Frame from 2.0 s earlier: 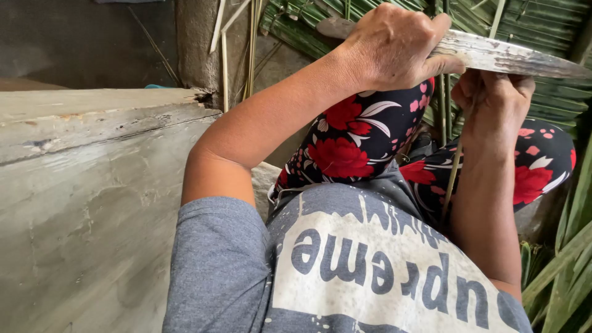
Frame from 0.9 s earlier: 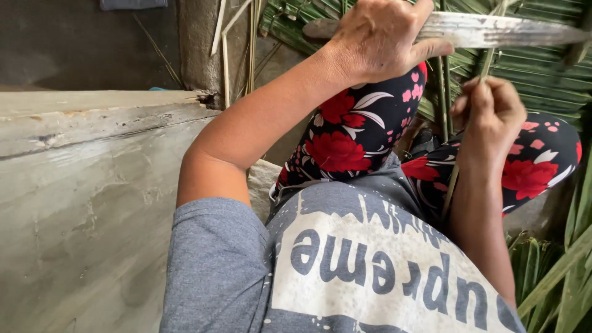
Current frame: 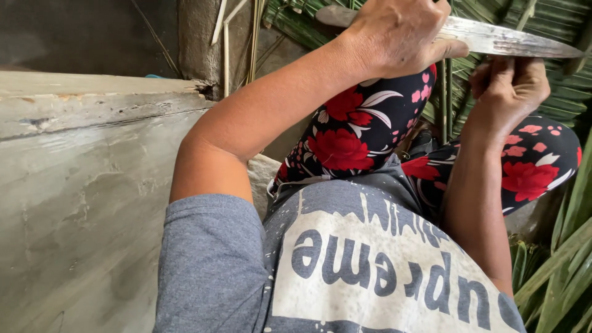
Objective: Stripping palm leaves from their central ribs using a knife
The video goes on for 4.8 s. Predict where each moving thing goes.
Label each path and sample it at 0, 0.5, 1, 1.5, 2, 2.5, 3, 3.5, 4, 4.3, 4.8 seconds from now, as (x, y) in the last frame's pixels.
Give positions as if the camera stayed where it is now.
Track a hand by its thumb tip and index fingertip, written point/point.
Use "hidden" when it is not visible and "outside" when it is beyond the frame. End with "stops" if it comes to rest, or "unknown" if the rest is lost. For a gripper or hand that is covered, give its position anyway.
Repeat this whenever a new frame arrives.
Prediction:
long knife with dark handle: (451, 32) (448, 33) (455, 21) (441, 63) (436, 162) (431, 185) (443, 182) (448, 160) (452, 178) (456, 179) (486, 140)
thin palm rib strip: (507, 61) (498, 63) (486, 55) (485, 106) (455, 175) (442, 198) (454, 215) (489, 245) (469, 201) (464, 205) (507, 210)
left hand: (464, 46)/(428, 21) (459, 44)/(426, 22) (466, 34)/(440, 10) (427, 59)/(421, 40) (435, 172)/(466, 136) (425, 192)/(464, 170) (434, 191)/(474, 164) (442, 165)/(463, 141) (451, 206)/(490, 160) (454, 203)/(490, 167) (473, 177)/(510, 110)
right hand: (508, 56)/(503, 59) (502, 54)/(500, 58) (485, 49)/(478, 58) (488, 77)/(491, 73) (456, 175)/(445, 169) (446, 198)/(442, 203) (455, 220)/(450, 208) (493, 256)/(486, 246) (471, 200)/(462, 201) (468, 210)/(458, 207) (503, 218)/(493, 205)

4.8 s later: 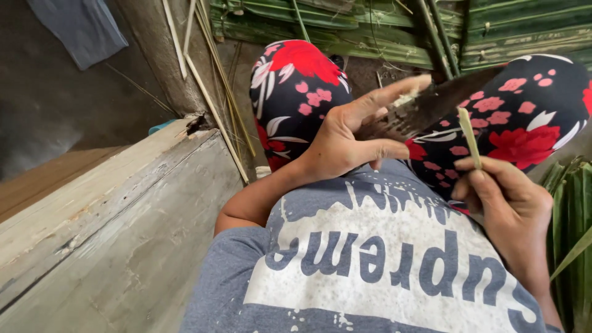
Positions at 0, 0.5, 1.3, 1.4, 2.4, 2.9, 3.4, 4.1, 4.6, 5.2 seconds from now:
long knife with dark handle: (402, 118) (234, 116) (331, 174) (328, 177) (328, 175) (324, 179) (312, 157) (351, 152) (353, 150) (392, 135)
thin palm rib strip: (478, 166) (447, 126) (414, 139) (413, 140) (412, 141) (414, 136) (410, 133) (419, 133) (446, 110) (502, 91)
left hand: (403, 158)/(414, 81) (257, 141)/(240, 104) (352, 167)/(396, 108) (352, 169)/(395, 115) (355, 166)/(394, 120) (348, 162)/(381, 105) (341, 140)/(368, 83) (362, 157)/(386, 116) (288, 55)/(272, 74) (387, 147)/(389, 93)
right hand: (476, 177)/(463, 164) (453, 122)/(433, 109) (416, 127)/(399, 119) (419, 129)/(404, 123) (414, 137)/(402, 137) (416, 134)/(406, 137) (410, 141)/(402, 137) (423, 136)/(423, 110) (447, 116)/(447, 108) (507, 100)/(504, 91)

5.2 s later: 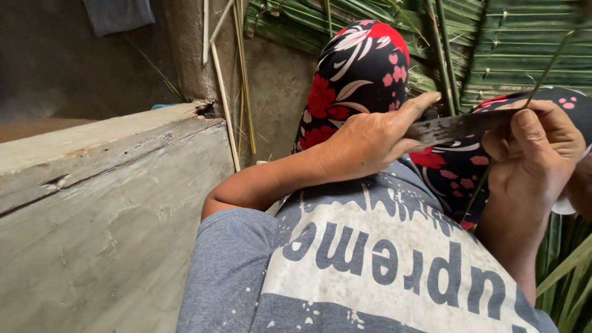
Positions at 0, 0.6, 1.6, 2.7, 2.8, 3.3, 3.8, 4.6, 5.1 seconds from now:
long knife with dark handle: (421, 133) (432, 153) (426, 147) (439, 169) (440, 161) (426, 119) (432, 166) (420, 165) (428, 168)
thin palm rib strip: (525, 107) (456, 130) (436, 162) (445, 154) (444, 146) (440, 169) (437, 149) (456, 149) (442, 151)
left hand: (416, 141)/(431, 89) (425, 142)/(451, 103) (412, 138)/(447, 116) (428, 160)/(455, 150) (427, 151)/(459, 134) (412, 114)/(440, 92) (421, 153)/(442, 146) (416, 155)/(447, 134) (428, 159)/(458, 137)
right hand: (529, 115)/(526, 107) (469, 143)/(461, 127) (452, 166)/(439, 159) (442, 173)/(433, 170) (439, 170)/(432, 173) (447, 172)/(437, 187) (450, 160)/(423, 136) (467, 164)/(453, 170) (456, 158)/(445, 179)

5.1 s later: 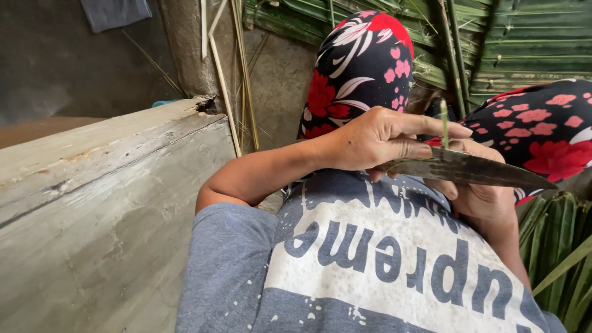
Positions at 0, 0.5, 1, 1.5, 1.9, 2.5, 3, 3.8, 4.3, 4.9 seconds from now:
long knife with dark handle: (430, 164) (439, 159) (395, 64) (449, 143) (457, 139) (452, 150) (441, 82) (420, 61) (438, 123) (416, 63)
thin palm rib strip: (446, 145) (439, 142) (469, 135) (487, 122) (490, 124) (478, 130) (476, 140) (473, 142) (469, 151) (471, 149)
left hand: (430, 155)/(462, 131) (427, 146)/(448, 144) (381, 63)/(378, 62) (442, 137)/(481, 113) (445, 131)/(484, 102) (451, 144)/(481, 113) (447, 77)/(471, 31) (413, 55)/outside (437, 121)/(474, 68) (412, 50)/(426, 11)
right hand: (460, 153)/(449, 174) (447, 160)/(428, 127) (460, 142)/(454, 135) (481, 138)/(472, 134) (486, 142)/(472, 139) (468, 146)/(462, 149) (476, 164)/(469, 135) (470, 148)/(453, 144) (466, 148)/(450, 145) (472, 150)/(456, 153)

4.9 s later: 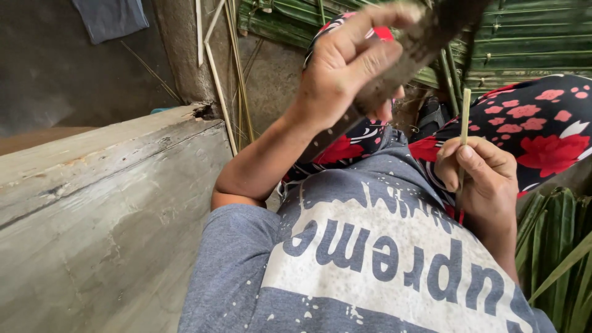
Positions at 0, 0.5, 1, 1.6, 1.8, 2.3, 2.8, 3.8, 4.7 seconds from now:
long knife with dark handle: (402, 65) (436, 140) (436, 140) (440, 126) (447, 129) (445, 118) (438, 86) (457, 112) (449, 125)
thin palm rib strip: (463, 148) (475, 126) (462, 134) (469, 131) (479, 129) (472, 121) (496, 163) (478, 157) (480, 137)
left hand: (398, 53)/(409, 15) (425, 136)/(433, 135) (430, 136)/(470, 110) (433, 134)/(472, 103) (435, 138)/(476, 101) (432, 129)/(469, 90) (424, 101)/(453, 59) (450, 115)/(478, 86) (437, 131)/(477, 95)
right hand: (464, 148)/(449, 152) (472, 141)/(460, 129) (467, 151)/(461, 163) (468, 145)/(471, 145) (476, 134)/(478, 133) (474, 143)/(469, 140) (490, 170)/(478, 167) (484, 162)/(471, 167) (476, 148)/(473, 136)

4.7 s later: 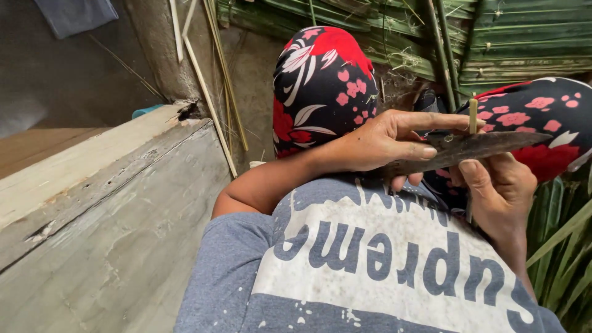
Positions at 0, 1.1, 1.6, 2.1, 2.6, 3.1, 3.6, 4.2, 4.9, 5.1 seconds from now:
long knife with dark handle: (439, 151) (443, 154) (443, 155) (443, 163) (445, 159) (444, 155) (446, 156) (453, 143) (454, 154) (453, 158)
thin palm rib strip: (472, 153) (468, 140) (468, 160) (466, 159) (467, 141) (468, 137) (471, 139) (497, 146) (479, 134) (477, 139)
left hand: (427, 157)/(469, 121) (429, 162)/(473, 129) (431, 163)/(477, 124) (432, 167)/(472, 136) (429, 164)/(474, 131) (429, 161)/(467, 132) (433, 160)/(465, 134) (438, 159)/(477, 101) (440, 157)/(477, 126) (439, 162)/(475, 134)
right hand: (467, 164)/(464, 151) (463, 166)/(464, 158) (484, 179)/(469, 160) (479, 160)/(456, 145) (463, 169)/(461, 155) (449, 164)/(467, 151) (449, 164)/(472, 157) (493, 150)/(481, 149) (474, 146)/(477, 131) (474, 154)/(482, 136)

